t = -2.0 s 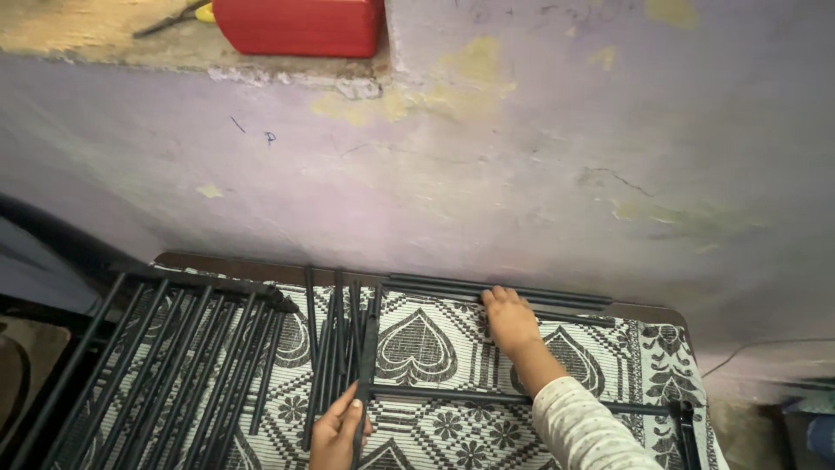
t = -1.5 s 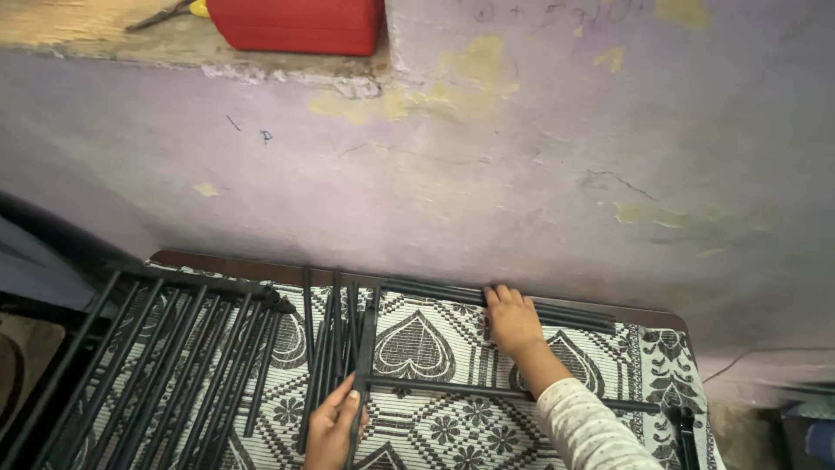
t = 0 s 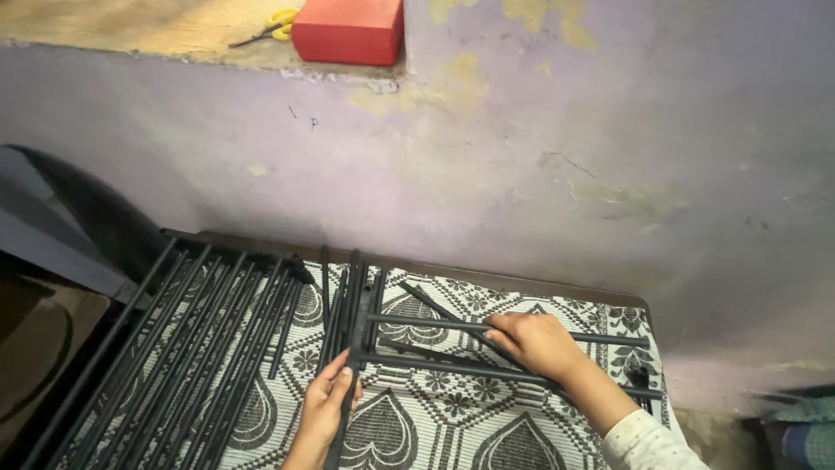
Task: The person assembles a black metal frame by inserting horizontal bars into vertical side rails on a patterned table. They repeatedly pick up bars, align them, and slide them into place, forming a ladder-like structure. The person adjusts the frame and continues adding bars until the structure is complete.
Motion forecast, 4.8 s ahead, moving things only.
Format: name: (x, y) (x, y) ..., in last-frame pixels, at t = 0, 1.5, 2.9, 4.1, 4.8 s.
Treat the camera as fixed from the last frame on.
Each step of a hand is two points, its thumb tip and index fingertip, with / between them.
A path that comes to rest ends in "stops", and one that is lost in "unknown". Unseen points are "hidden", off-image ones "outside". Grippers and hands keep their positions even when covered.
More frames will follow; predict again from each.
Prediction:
long black metal rod: (509, 375) (530, 379) (493, 289) (531, 296) (538, 339)
long black metal rod: (509, 330) (544, 320) (476, 240) (513, 244) (535, 281)
long black metal rod: (476, 364) hidden (493, 399) (503, 405) (520, 409)
left hand: (349, 372)/(354, 352) (365, 348)/(368, 319) (329, 329)/(335, 313) (346, 326)/(353, 308) (359, 326)/(364, 306)
right hand: (488, 335)/(490, 324) (477, 316)/(466, 296) (465, 404)/(454, 375) (474, 410)/(454, 386) (476, 409)/(460, 397)

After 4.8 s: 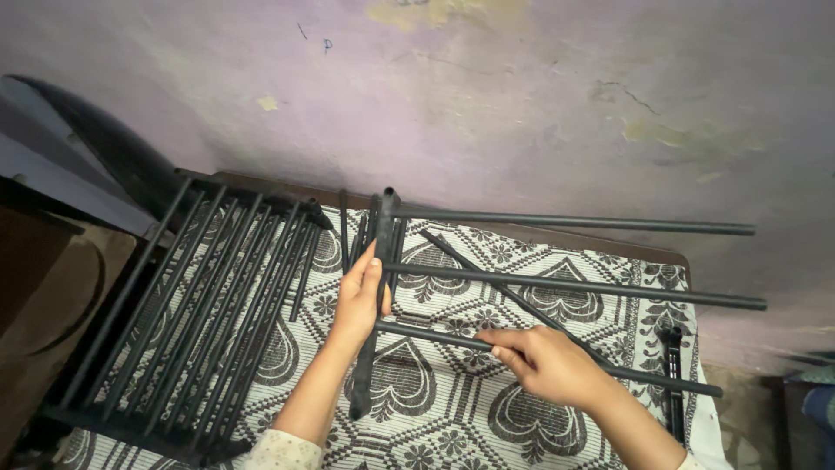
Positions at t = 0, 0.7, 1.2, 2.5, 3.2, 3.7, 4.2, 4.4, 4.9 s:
black plastic side rail: (374, 303) (375, 301) (339, 294) (330, 293) (335, 293) (347, 292) (347, 319) (361, 331) (350, 360)
black plastic side rail: (673, 385) (673, 385) (673, 385) (673, 385) (673, 385) (673, 385) (718, 414) (698, 428) (774, 403)
long black metal rod: (571, 286) (558, 283) (495, 256) (529, 211) (523, 246) (508, 252) (474, 300) (486, 320) (465, 342)
long black metal rod: (574, 222) (558, 224) (494, 200) (513, 150) (516, 187) (498, 198) (472, 248) (485, 268) (464, 296)
long black metal rod: (545, 358) (553, 344) (500, 315) (543, 280) (530, 309) (508, 310) (470, 356) (483, 376) (463, 394)
long black metal rod: (517, 299) (517, 299) (517, 299) (494, 384) (508, 386) (513, 371) (500, 422) (513, 451) outside
left hand: (376, 262)/(383, 241) (374, 263)/(378, 241) (332, 255)/(334, 231) (324, 250)/(336, 230) (338, 250)/(343, 231) (345, 253)/(341, 235) (335, 289)/(336, 272) (351, 300)/(348, 282) (344, 324)/(344, 308)
right hand: (497, 354)/(481, 340) (486, 339)/(469, 324) (469, 352)/(449, 338) (492, 402)/(444, 372) (501, 403)/(445, 364) (462, 379)/(453, 361) (680, 388)/(699, 381) (657, 417)/(679, 409) (699, 386)/(706, 371)

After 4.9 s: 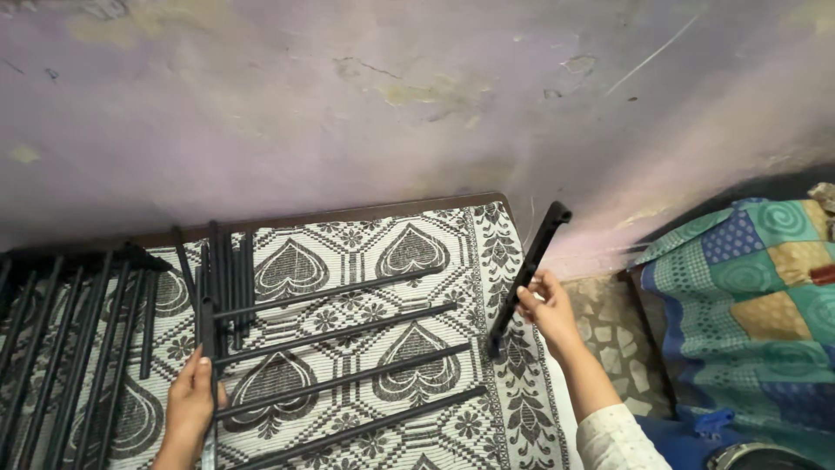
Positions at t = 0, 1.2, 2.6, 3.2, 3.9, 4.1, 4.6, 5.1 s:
black plastic side rail: (209, 392) (263, 331) stops
black plastic side rail: (524, 281) (497, 318) (497, 328) (500, 328) (494, 326) (498, 329) (485, 315) (479, 320)
long black metal rod: (337, 333) (356, 337) stops
long black metal rod: (329, 292) (342, 293) (355, 291) (352, 288) (346, 287) (341, 291) stops
long black metal rod: (346, 380) (364, 368) stops
long black metal rod: (359, 430) (367, 383) stops
left hand: (207, 362)/(207, 348) (409, 301)/(410, 276) (421, 291)/(430, 276) (419, 289)/(430, 276) (421, 286)/(428, 273) (422, 286)/(429, 273) (423, 283)/(427, 274) (435, 316)/(434, 296)
right hand: (521, 293)/(524, 279) (492, 313)/(492, 305) (478, 305)/(477, 285) (480, 299)/(478, 285) (477, 292)/(476, 277) (477, 291)/(476, 281) (475, 291)/(474, 270) (472, 304)/(470, 285)

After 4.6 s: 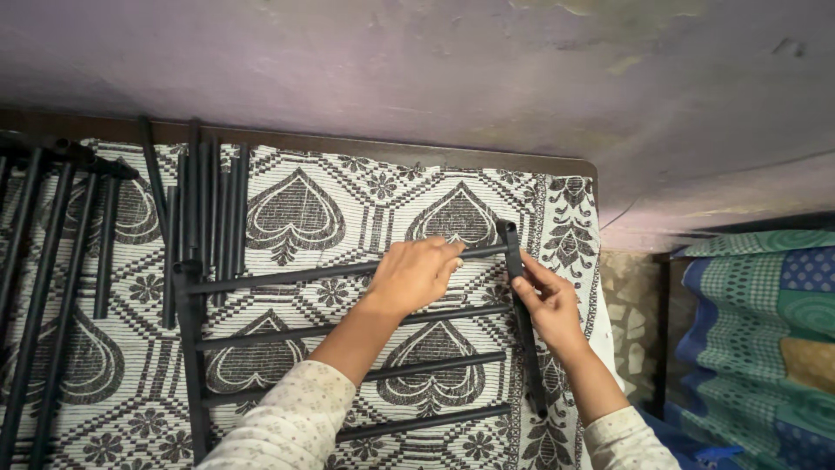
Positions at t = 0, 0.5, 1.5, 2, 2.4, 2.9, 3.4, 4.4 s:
black plastic side rail: (524, 320) (510, 316) (513, 307) (513, 300) (514, 300) (516, 297) stops
long black metal rod: (355, 326) (355, 326) (356, 319) (356, 315) (353, 317) (362, 312) stops
left hand: (455, 262)/(461, 249) (456, 301)/(460, 274) (438, 316)/(460, 288) (440, 308)/(457, 289) (441, 306)/(457, 289) (446, 298)/(465, 277) (444, 296)/(467, 278) (456, 293)/(460, 279)
right hand: (515, 281)/(518, 251) (502, 290)/(503, 263) (506, 292)/(496, 280) (497, 288)/(503, 297) (497, 285)/(506, 296) (521, 275)/(504, 293) (516, 274)/(507, 292) (524, 266)/(500, 293)

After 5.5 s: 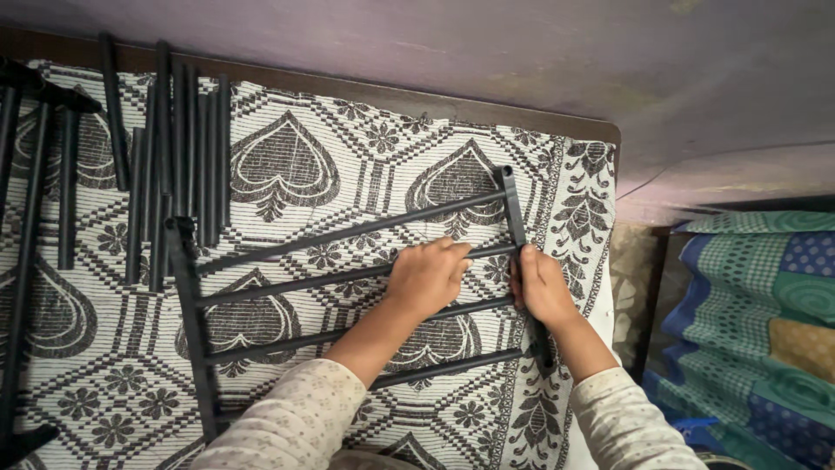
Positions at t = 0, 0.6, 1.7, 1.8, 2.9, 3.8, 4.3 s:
black plastic side rail: (194, 330) (194, 330) (164, 329) (164, 329) (223, 291) stops
black plastic side rail: (526, 269) (505, 268) (489, 278) (489, 278) (545, 301) stops
long black metal rod: (357, 274) (340, 278) (340, 278) (340, 278) (383, 267) stops
long black metal rod: (351, 232) (329, 219) (342, 213) (342, 213) (390, 206) stops
left hand: (466, 263)/(468, 252) (368, 257)/(376, 237) (171, 259)/(151, 229) (173, 259)/(153, 230) (392, 282)/(401, 255) (445, 288)/(468, 266) (446, 287)/(476, 262)
right hand: (529, 245)/(516, 279) (490, 236)/(512, 210) (310, 235)/(273, 207) (311, 235)/(274, 206) (536, 300)/(556, 275) (535, 303)/(549, 271) (530, 305)/(545, 272)

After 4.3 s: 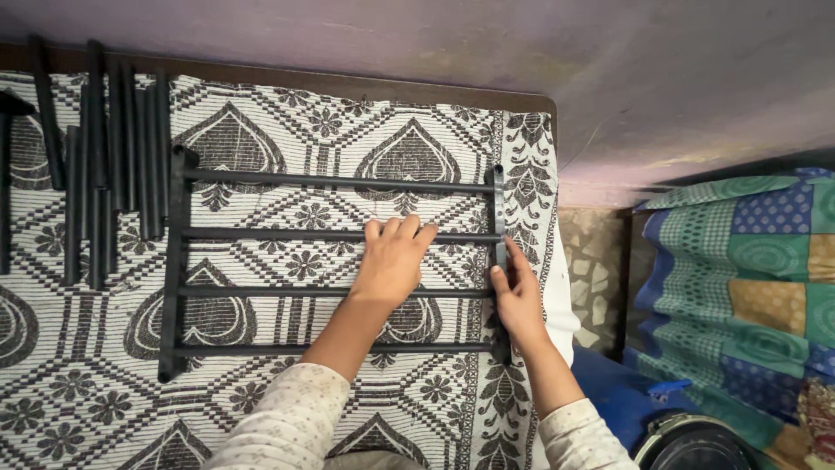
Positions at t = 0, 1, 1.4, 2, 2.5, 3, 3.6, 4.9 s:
black plastic side rail: (500, 264) (503, 261) (505, 268) (526, 270) (507, 265) stops
long black metal rod: (341, 181) (341, 181) (341, 181) (403, 141) (349, 181) (347, 180) (342, 185) (341, 184)
left hand: (406, 256)/(433, 230) (421, 257)/(451, 230) (436, 254)/(469, 229) (416, 258)/(453, 230) (434, 259)/(466, 235) (438, 254)/(467, 231) (432, 261)/(465, 230) (437, 299)/(453, 294)
right hand: (492, 269)/(504, 236) (494, 252)/(502, 228) (496, 259)/(506, 232) (520, 255)/(535, 229) (496, 257)/(511, 228) (498, 259)/(510, 229) (499, 264)/(508, 234) (494, 305)/(505, 268)

